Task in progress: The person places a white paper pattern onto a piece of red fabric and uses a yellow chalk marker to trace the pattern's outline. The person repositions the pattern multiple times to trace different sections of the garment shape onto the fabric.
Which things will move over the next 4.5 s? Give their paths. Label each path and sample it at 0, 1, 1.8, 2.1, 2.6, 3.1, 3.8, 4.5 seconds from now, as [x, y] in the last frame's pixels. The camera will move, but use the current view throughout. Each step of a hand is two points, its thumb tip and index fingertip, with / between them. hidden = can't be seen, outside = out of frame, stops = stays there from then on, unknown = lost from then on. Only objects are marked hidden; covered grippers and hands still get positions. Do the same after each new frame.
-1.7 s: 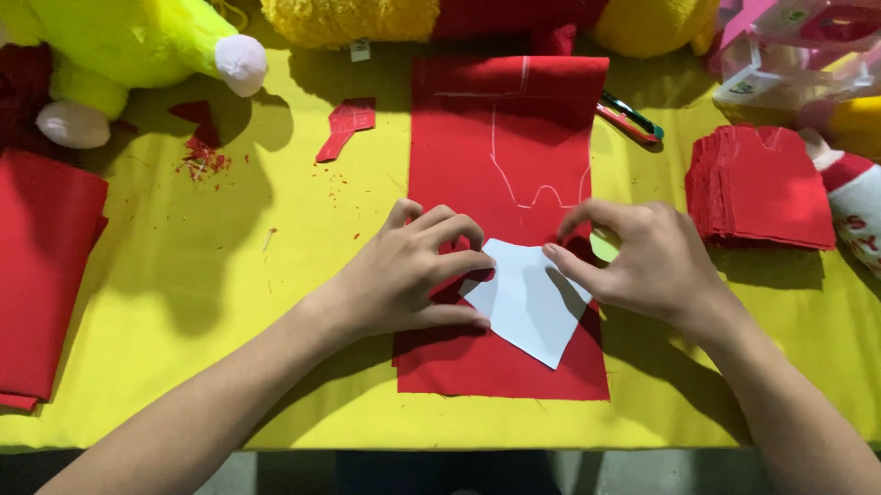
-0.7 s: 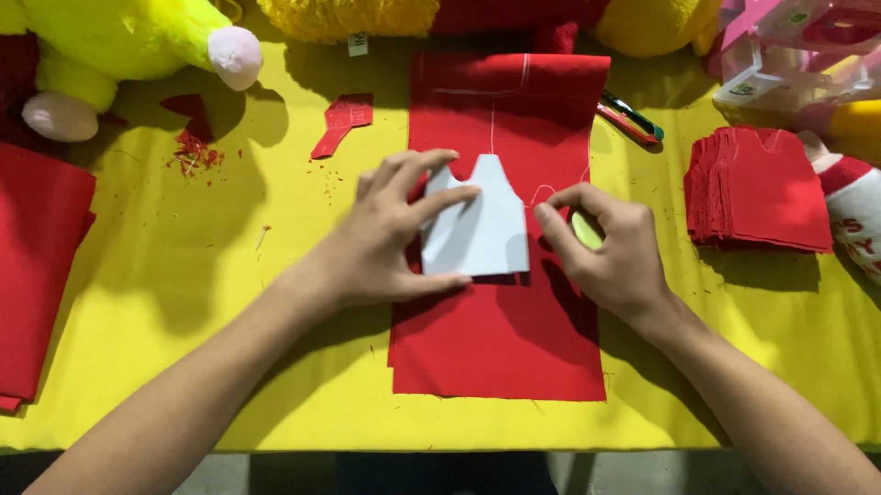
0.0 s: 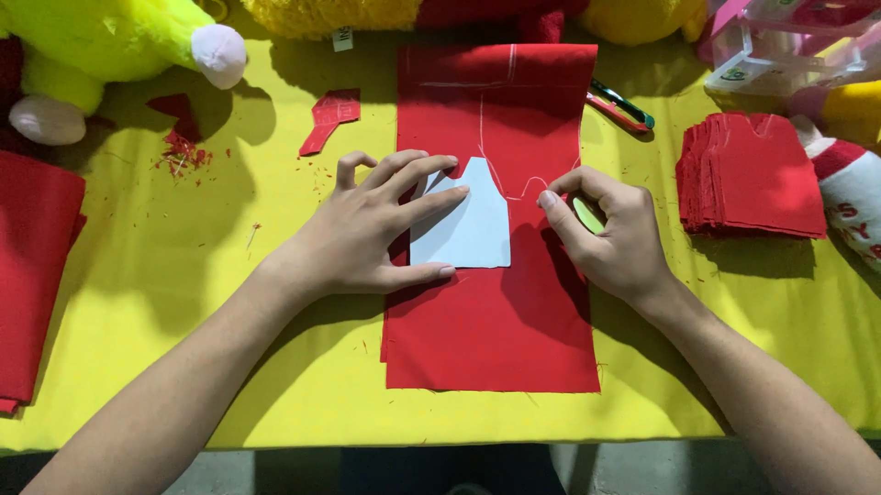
white paper garment pattern: [461, 223] [461, 222] [462, 221] [462, 222] [462, 221] [464, 213] [527, 297] [530, 292]
round yellow tailor's chalk: [588, 216] [558, 253] [545, 221] [521, 255] [511, 269] [574, 185] [533, 221] [593, 198]
left hand: [452, 277]/[466, 196] [451, 273]/[467, 194] [451, 274]/[467, 194] [451, 273]/[467, 193] [451, 273]/[467, 194] [454, 259]/[447, 207] [467, 256]/[488, 253] [506, 292]/[529, 268]
right hand: [544, 197]/[549, 210] [506, 263]/[504, 221] [542, 219]/[525, 157] [519, 267]/[513, 252] [508, 273]/[504, 266] [574, 184]/[578, 177] [540, 248]/[508, 213] [568, 227]/[565, 178]

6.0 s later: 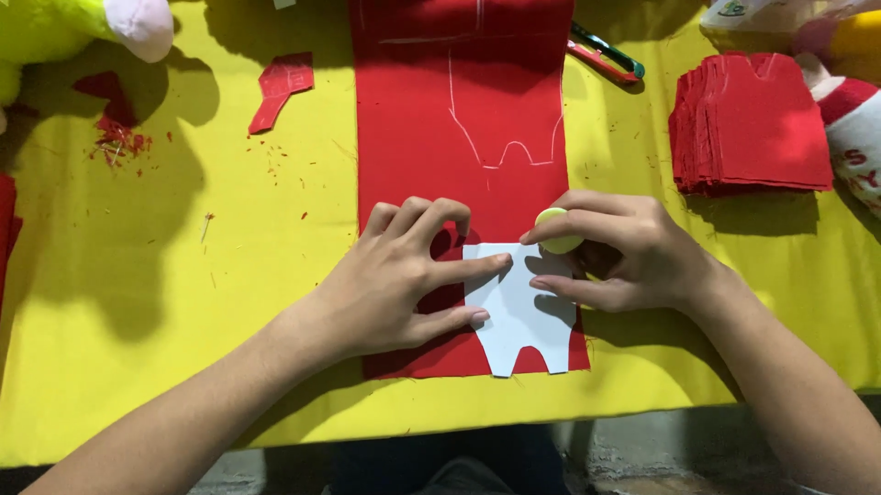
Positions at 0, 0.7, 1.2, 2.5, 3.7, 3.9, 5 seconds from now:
white paper garment pattern: [520, 304] [519, 300] [504, 259] [461, 263] [431, 224] [385, 111] [428, 186]
round yellow tailor's chalk: [557, 230] [554, 226] [562, 193] [531, 128] [555, 116] [556, 116] [549, 126]
left hand: [487, 319]/[504, 260] [486, 319]/[505, 257] [467, 278]/[468, 206] [479, 296]/[466, 191] [441, 219]/[418, 148] [334, 108]/[330, 53] [443, 238]/[450, 156]
right hand: [534, 288]/[528, 243] [529, 283]/[522, 240] [533, 249]/[534, 193] [506, 149]/[499, 132] [537, 131]/[523, 107] [537, 129]/[523, 105] [531, 134]/[516, 115]

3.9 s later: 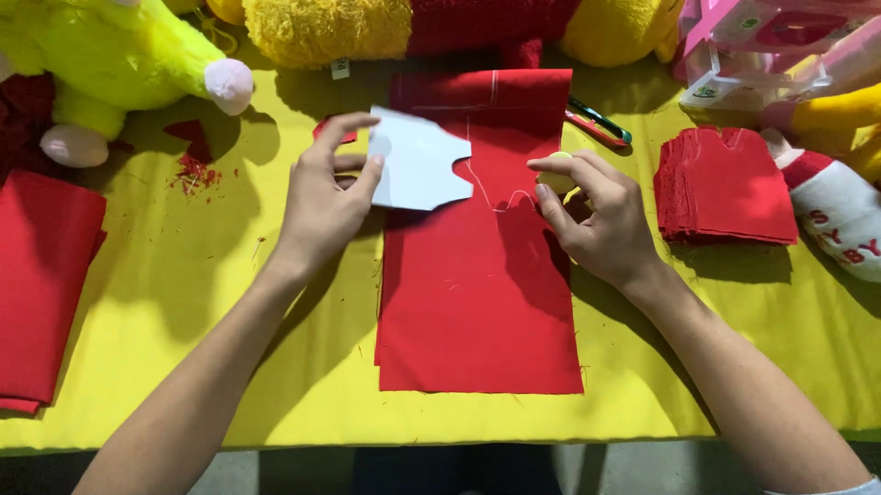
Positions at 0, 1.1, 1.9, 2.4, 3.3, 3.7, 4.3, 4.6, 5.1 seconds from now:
white paper garment pattern: [416, 162] [448, 225] stops
round yellow tailor's chalk: [557, 173] [552, 181] [545, 184] [529, 204] [523, 207] [517, 215] [511, 241] [520, 230] [529, 208]
left hand: [374, 158]/[376, 117] [458, 269]/[468, 201] [442, 264]/[465, 206] [439, 272]/[470, 202] [439, 273]/[468, 204] [438, 273]/[467, 204] [435, 277]/[469, 195] [413, 236]/[429, 158] [438, 269]/[459, 206]
right hand: [542, 183]/[531, 164] [537, 187]/[524, 171] [545, 192]/[527, 159] [525, 211]/[524, 202] [526, 210]/[516, 201] [521, 221]/[511, 203] [518, 248]/[505, 237] [523, 237]/[515, 224] [531, 205]/[529, 203]

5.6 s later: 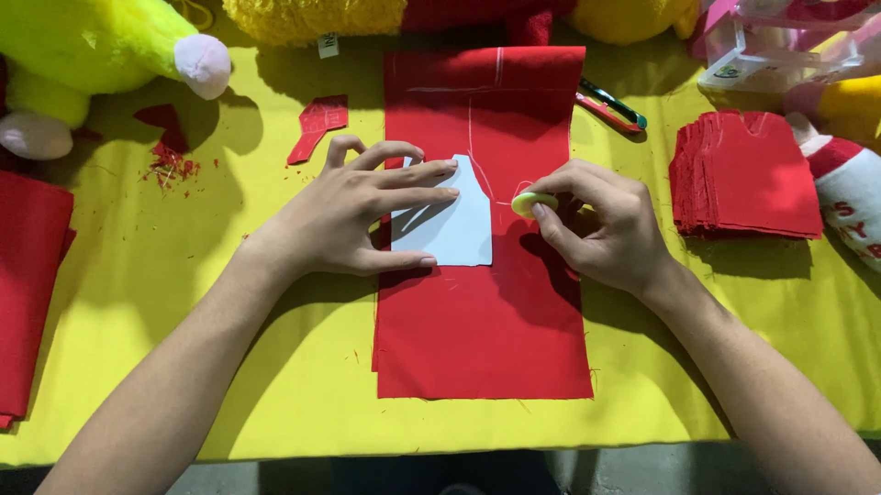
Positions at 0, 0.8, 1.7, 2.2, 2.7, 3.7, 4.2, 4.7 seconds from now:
white paper garment pattern: [443, 219] [435, 204] [438, 198] [438, 198] [438, 199] [493, 284] [457, 307] [445, 307]
round yellow tailor's chalk: [533, 205] [527, 211] [517, 215] [492, 243] [470, 248] [557, 167] [554, 169] [549, 175]
left hand: [434, 268]/[460, 197] [429, 245]/[451, 186] [433, 240]/[455, 176] [434, 241]/[454, 178] [432, 243]/[454, 179] [457, 281]/[468, 278] [452, 342]/[484, 293] [440, 359]/[454, 304]
right hand: [533, 201]/[531, 199] [527, 210]/[525, 202] [519, 219]/[510, 203] [507, 246]/[492, 234] [487, 249]/[473, 241] [562, 165]/[559, 161] [559, 166]/[556, 163] [555, 174]/[551, 167]

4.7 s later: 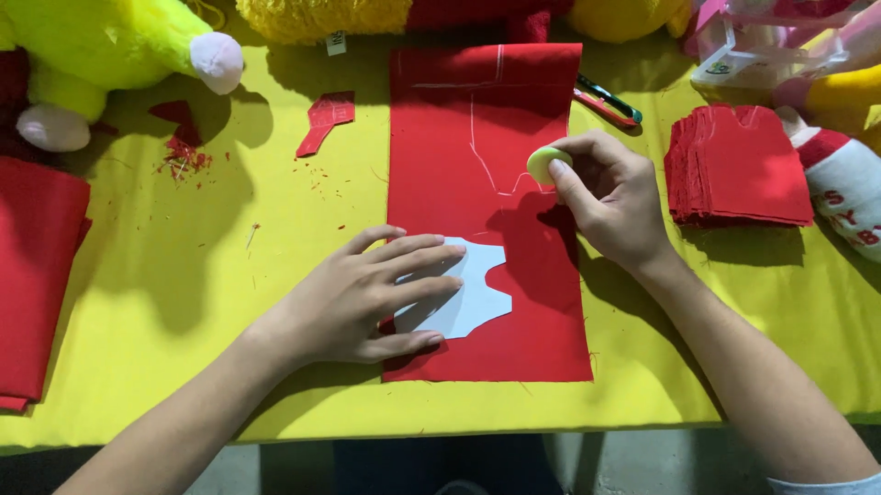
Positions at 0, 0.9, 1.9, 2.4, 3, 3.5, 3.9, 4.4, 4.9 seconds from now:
white paper garment pattern: [449, 289] [445, 287] [445, 287] [443, 287] [447, 287] [446, 289] [445, 265] [541, 213] [529, 254]
round yellow tailor's chalk: [548, 165] [501, 324] [474, 334] [460, 338] [518, 316] [533, 264] [547, 197] [546, 178] [546, 181]
left hand: [444, 340]/[457, 288] [435, 323]/[458, 287] [436, 330]/[457, 287] [434, 330]/[457, 289] [436, 330]/[458, 289] [433, 362]/[463, 287] [431, 299]/[435, 285] [485, 249]/[481, 205] [472, 225]/[517, 219]
right hand: [554, 164]/[550, 157] [505, 336]/[488, 325] [476, 343]/[462, 332] [469, 346]/[452, 335] [527, 320]/[508, 321] [549, 263]/[524, 266] [546, 202]/[540, 195] [546, 210]/[536, 193] [548, 218]/[534, 184]

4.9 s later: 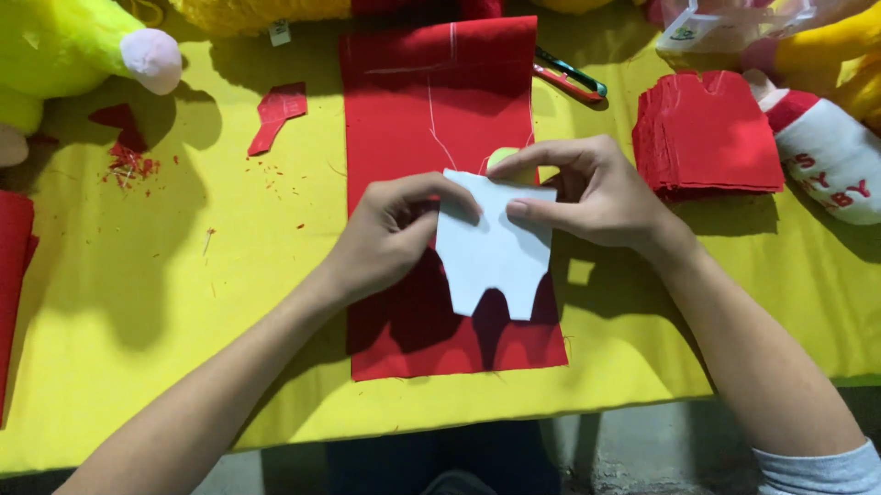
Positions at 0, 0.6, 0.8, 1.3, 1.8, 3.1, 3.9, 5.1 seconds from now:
white paper garment pattern: [496, 241] [494, 279] [497, 267] [484, 335] [487, 318] [443, 211] [405, 177] [406, 180]
round yellow tailor's chalk: [507, 164] [532, 196] [541, 200] [515, 228] [499, 268] [506, 197] [511, 164] [469, 104]
left hand: [435, 214]/[479, 205] [472, 239]/[488, 201] [477, 244]/[483, 195] [444, 310]/[471, 179] [434, 321]/[464, 178] [411, 217]/[431, 185] [407, 208]/[418, 155] [410, 224]/[424, 162]
right hand: [511, 202]/[495, 167] [530, 265]/[519, 196] [534, 257]/[526, 205] [501, 285]/[503, 243] [499, 348]/[487, 288] [500, 262]/[490, 213] [507, 181]/[492, 173] [465, 106]/[472, 80]

